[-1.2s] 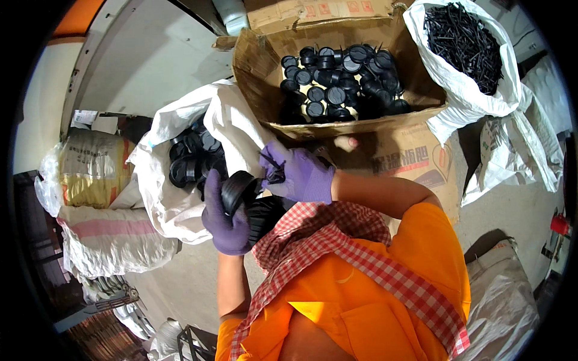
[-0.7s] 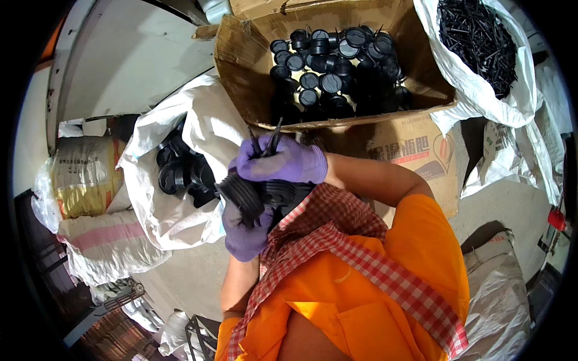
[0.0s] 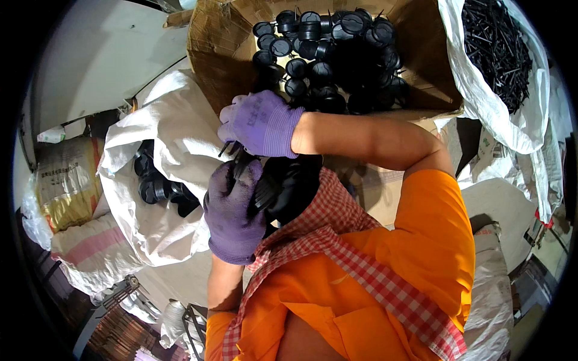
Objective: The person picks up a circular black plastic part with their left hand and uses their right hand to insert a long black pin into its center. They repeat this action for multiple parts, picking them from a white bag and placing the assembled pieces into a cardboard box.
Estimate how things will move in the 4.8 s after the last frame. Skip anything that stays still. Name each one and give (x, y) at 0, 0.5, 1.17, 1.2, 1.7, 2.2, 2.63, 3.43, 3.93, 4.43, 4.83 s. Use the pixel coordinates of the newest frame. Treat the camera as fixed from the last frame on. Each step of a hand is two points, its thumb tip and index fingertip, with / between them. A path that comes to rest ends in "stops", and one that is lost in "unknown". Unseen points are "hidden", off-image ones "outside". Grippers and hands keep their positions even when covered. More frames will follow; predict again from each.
black plastic caster wheel: (237, 180) (147, 219) hidden hidden hidden hidden hidden hidden hidden hidden hidden
bunch of long black pins: (230, 149) hidden hidden hidden (528, 69) hidden hidden hidden hidden hidden hidden
black plastic caster wheel: hidden hidden hidden hidden hidden hidden hidden (272, 166) (248, 208) (226, 225) (189, 219)
left hand: (255, 191)/(257, 161) (163, 217)/(137, 203) (173, 224)/(142, 220) (184, 223)/(153, 214) (232, 214)/(218, 191) (243, 217)/(231, 199) (251, 217)/(243, 202) (272, 181)/(234, 153) (250, 214)/(245, 196) (252, 224)/(229, 205) (194, 220)/(170, 208)
right hand: (241, 137)/(234, 137) (344, 58)/(342, 52) (365, 66)/(369, 58) (360, 66)/(362, 60) (503, 41)/(521, 31) (463, 27)/(458, 7) (300, 101)/(291, 96) (272, 175)/(256, 145) (275, 202)/(272, 184) (242, 223)/(238, 221) (296, 67)/(294, 65)

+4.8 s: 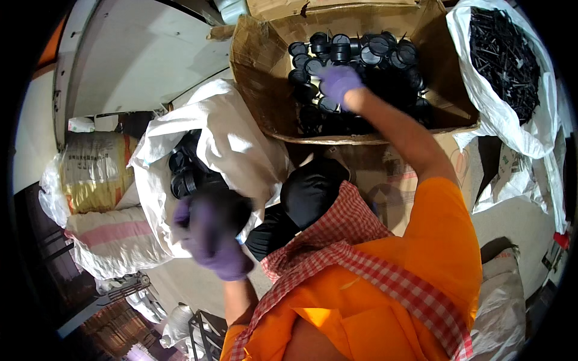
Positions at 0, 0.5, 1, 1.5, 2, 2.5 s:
black plastic caster wheel: hidden hidden (302, 188) (282, 224) (261, 218) hidden
black plastic caster wheel: hidden hidden (292, 126) (295, 172) (298, 215) hidden
bunch of long black pins: hidden hidden (312, 161) (304, 163) (297, 165) hidden
left hand: (225, 212)/(205, 196) (229, 210)/(208, 192) (307, 189)/(285, 161) (286, 222)/(281, 201) (286, 226)/(267, 200) (202, 209)/(163, 202)
right hand: (327, 86)/(325, 84) (343, 95)/(347, 89) (298, 186)/(284, 167) (310, 216)/(301, 202) (266, 196)/(259, 191) (361, 94)/(362, 94)

